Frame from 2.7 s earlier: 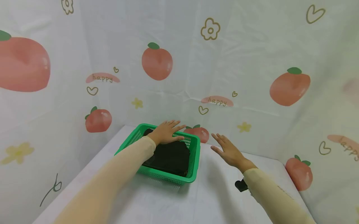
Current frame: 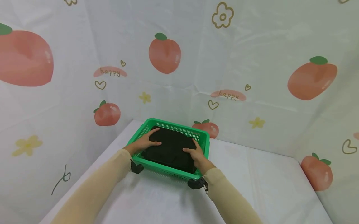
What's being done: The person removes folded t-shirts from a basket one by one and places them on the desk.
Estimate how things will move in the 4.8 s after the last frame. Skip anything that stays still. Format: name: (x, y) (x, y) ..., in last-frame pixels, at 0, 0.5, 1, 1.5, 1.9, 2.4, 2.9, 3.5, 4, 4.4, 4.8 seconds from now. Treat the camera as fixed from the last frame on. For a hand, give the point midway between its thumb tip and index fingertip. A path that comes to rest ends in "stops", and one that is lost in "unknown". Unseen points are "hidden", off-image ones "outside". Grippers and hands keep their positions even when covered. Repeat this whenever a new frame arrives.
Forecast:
folded black t-shirt: (170, 149) (170, 148) (172, 144) (182, 141) (194, 140) (209, 142) (221, 146) (234, 148) (244, 153) (248, 156) (248, 159)
left hand: (158, 136) (156, 135) (157, 132) (166, 130) (177, 130) (191, 132) (203, 135) (217, 138) (225, 143) (229, 146) (228, 148)
right hand: (187, 144) (188, 144) (185, 144) (198, 142) (210, 142) (224, 145) (236, 149) (249, 152) (258, 157) (263, 159) (264, 162)

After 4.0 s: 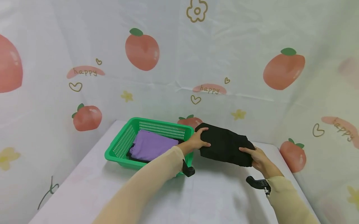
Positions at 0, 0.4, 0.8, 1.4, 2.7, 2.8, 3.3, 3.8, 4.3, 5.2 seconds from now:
folded black t-shirt: (225, 145) (229, 148) (229, 150) (227, 153) (225, 158) stops
left hand: (209, 137) (213, 139) (211, 141) (208, 146) (206, 138) (199, 135) (141, 128) (138, 135) (141, 138) (143, 142)
right hand: (239, 148) (245, 149) (245, 151) (245, 152) (251, 153) (245, 149) (191, 138) (172, 142) (171, 145) (168, 147)

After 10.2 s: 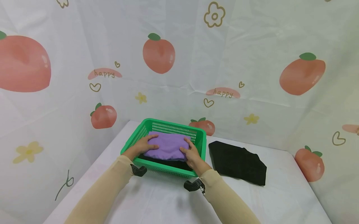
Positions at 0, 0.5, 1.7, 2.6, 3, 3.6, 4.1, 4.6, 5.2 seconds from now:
folded purple t-shirt: (167, 146) (167, 146) (166, 145) (171, 146) (178, 149) (194, 156) (206, 162) (221, 170) (237, 178)
left hand: (156, 142) (156, 140) (154, 139) (159, 140) (164, 141) (178, 150) (191, 154) (205, 161) (220, 170)
right hand: (180, 143) (181, 143) (179, 142) (186, 143) (193, 147) (209, 154) (221, 160) (236, 169) (253, 177)

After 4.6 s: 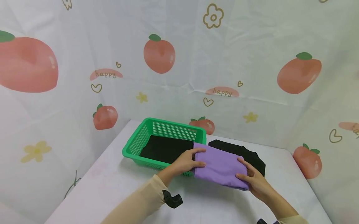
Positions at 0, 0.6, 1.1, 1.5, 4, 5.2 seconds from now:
folded purple t-shirt: (220, 167) (236, 175) (249, 181) (258, 185) (279, 201) (279, 201)
left hand: (205, 158) (220, 167) (233, 175) (242, 178) (249, 194) (157, 133)
right hand: (236, 166) (252, 174) (265, 179) (275, 183) unknown

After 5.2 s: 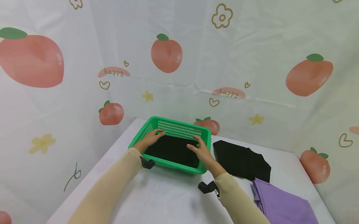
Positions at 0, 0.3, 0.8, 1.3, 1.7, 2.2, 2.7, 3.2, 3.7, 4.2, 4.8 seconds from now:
left hand: (162, 131) (159, 135) (160, 137) (160, 138) (161, 140) (162, 142) (161, 142) (161, 140) (159, 137) unknown
right hand: (189, 140) (187, 142) (187, 143) (186, 146) (185, 147) (184, 148) (184, 148) (184, 147) (185, 145) (186, 142) (187, 138)

